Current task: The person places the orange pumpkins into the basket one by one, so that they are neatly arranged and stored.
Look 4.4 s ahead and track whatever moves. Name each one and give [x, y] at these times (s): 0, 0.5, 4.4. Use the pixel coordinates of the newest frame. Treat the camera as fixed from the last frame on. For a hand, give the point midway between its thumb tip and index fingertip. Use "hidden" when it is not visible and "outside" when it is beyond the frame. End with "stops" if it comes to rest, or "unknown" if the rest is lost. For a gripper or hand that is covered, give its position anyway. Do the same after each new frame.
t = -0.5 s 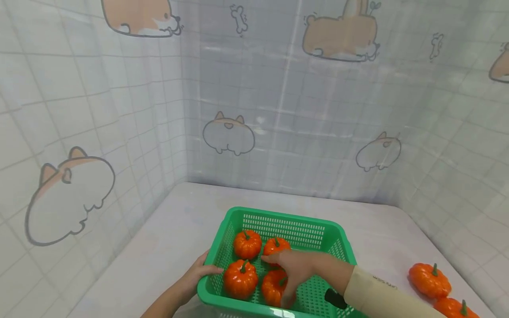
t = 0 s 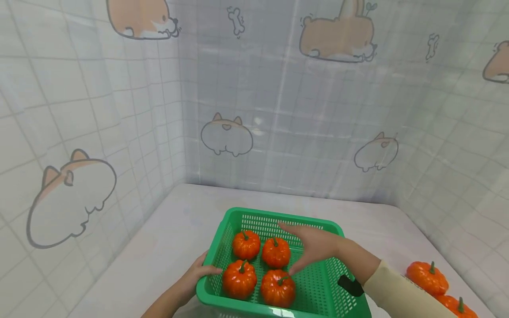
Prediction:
right hand: [276, 250] [318, 230] unknown

